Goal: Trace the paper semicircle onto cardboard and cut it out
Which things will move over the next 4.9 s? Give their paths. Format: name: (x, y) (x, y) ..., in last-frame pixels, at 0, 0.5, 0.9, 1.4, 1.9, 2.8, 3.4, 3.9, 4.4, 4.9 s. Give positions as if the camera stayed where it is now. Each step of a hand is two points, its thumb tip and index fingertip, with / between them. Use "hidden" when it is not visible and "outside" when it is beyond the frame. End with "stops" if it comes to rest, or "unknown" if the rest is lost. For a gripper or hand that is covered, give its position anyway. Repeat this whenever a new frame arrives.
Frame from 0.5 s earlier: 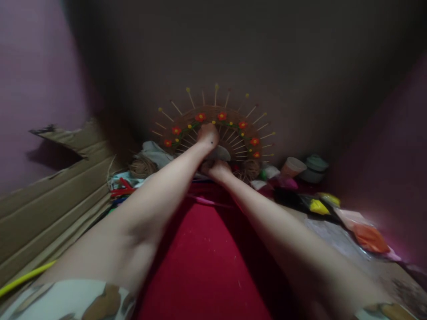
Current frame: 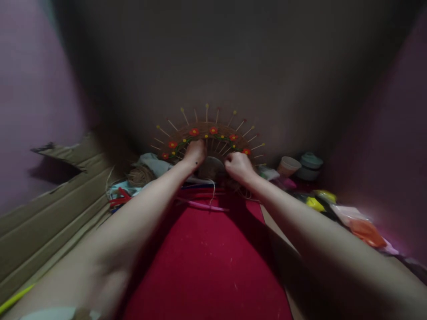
white paper semicircle: hidden (162, 186) (162, 186) (162, 186) (162, 186) (168, 182) (221, 249) (247, 301) (247, 298) (244, 294)
left hand: (210, 148)/(206, 144) (177, 138)/(181, 141) (153, 167)/(150, 167) (141, 197)/(139, 190) (164, 214)/(162, 204) (163, 179)/(158, 173) (213, 245)/(205, 252) outside/(235, 248) outside/(252, 272) outside/(248, 270)
right hand: (227, 162)/(224, 164) (252, 170)/(246, 172) (220, 260)/(211, 265) outside outside outside outside/(252, 283) (270, 270)/(266, 278) (269, 265)/(262, 263) (270, 263)/(253, 256)

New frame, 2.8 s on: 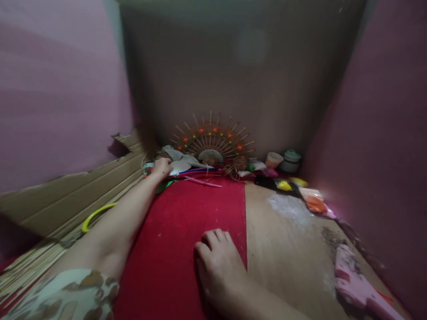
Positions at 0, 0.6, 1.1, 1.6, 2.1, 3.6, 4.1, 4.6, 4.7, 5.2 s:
white paper semicircle: (179, 166) (207, 197) (218, 221) (218, 221) (218, 221) (210, 223) (239, 198) (272, 173) (262, 177) (229, 213)
large torn cardboard sheet: (83, 194) (83, 194) (83, 194) (83, 194) (83, 194) hidden (121, 129) (198, 213) (201, 208) (201, 226)
left hand: (176, 163)/(173, 159) (201, 190)/(197, 196) (218, 223)/(214, 195) (216, 239)/(221, 204) (205, 244)/(220, 205) unknown
right hand: (201, 257)/(196, 256) (219, 217)/(220, 210) (232, 206)/(229, 209) (235, 208)/(229, 205) (236, 209)/(226, 204) (221, 214)/(222, 217) (248, 194)/(246, 198) (289, 172)/(290, 187) (283, 177)/(285, 193) (239, 206)/(240, 213)

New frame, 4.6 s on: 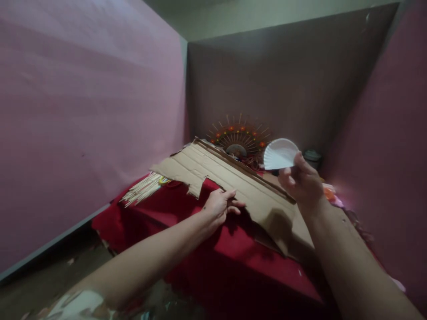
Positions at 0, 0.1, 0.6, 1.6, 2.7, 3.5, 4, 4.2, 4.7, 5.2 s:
white paper semicircle: (281, 155) (273, 157) (247, 183) (203, 205) (200, 204) (191, 209) (190, 211) (189, 209) (193, 208) (195, 208)
large torn cardboard sheet: (227, 178) (229, 175) (231, 187) stops
left hand: (238, 186)/(239, 186) (246, 184)/(245, 184) (198, 191)/(199, 188) (195, 226)/(200, 205) (195, 224)/(200, 204) (184, 215)/(193, 205) (178, 199)/(185, 194) (178, 200)/(186, 194) (184, 216)/(195, 206) (184, 214)/(199, 204)
right hand: (294, 154)/(289, 160) (289, 158)/(285, 163) (255, 179)/(255, 182) (205, 220)/(208, 219) (204, 202)/(197, 206) (197, 213)/(188, 208) (194, 212)/(191, 214) (192, 211)/(190, 214) (200, 203)/(193, 206) (204, 204)/(192, 202)

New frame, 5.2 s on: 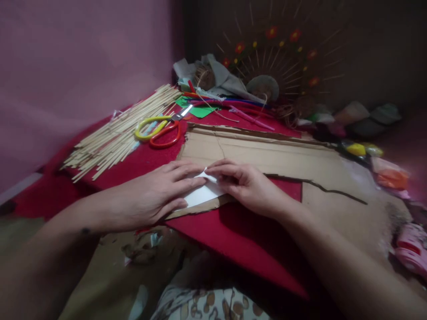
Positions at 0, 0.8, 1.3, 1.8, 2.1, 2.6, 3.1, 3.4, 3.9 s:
white paper semicircle: (205, 189) (208, 190) (206, 191) (192, 190) (199, 186) (209, 184) (208, 185) (205, 189) (205, 187)
left hand: (186, 197)/(211, 182) (186, 201)/(208, 185) (187, 201)/(208, 183) (185, 203)/(196, 175) (182, 202)/(190, 182) (181, 203)/(189, 181) (184, 203)/(193, 179) (172, 181)/(180, 165) (136, 129)/(139, 120)
right hand: (219, 184)/(200, 181) (222, 178)/(207, 183) (217, 181)/(201, 185) (191, 191)/(194, 177) (192, 192)/(196, 180) (193, 212)/(188, 179) (195, 197)/(196, 173) (198, 199)/(192, 174) (196, 197)/(190, 174)

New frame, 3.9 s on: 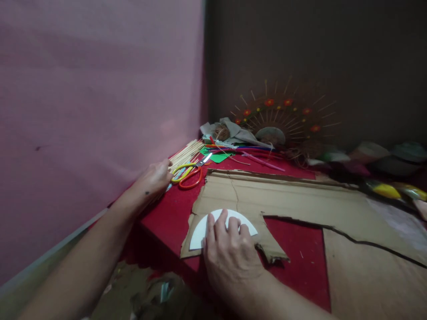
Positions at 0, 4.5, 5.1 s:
light blue pen: hidden (257, 188) (235, 179)
left hand: (172, 174)/(175, 167) (266, 211)/(263, 207) (246, 196)/(243, 193)
right hand: (213, 236)/(209, 213) (187, 254)/(208, 224) (208, 249)/(202, 227)

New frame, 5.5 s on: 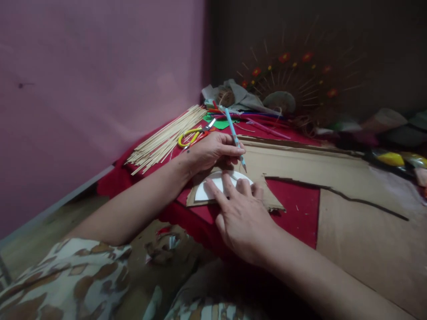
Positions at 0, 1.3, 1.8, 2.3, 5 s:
light blue pen: (236, 140) (247, 141) (249, 144) (251, 147) (215, 137)
left hand: (246, 153)/(244, 152) (256, 159)/(256, 155) unknown
right hand: (218, 209)/(208, 180) (217, 209)/(200, 189) stops

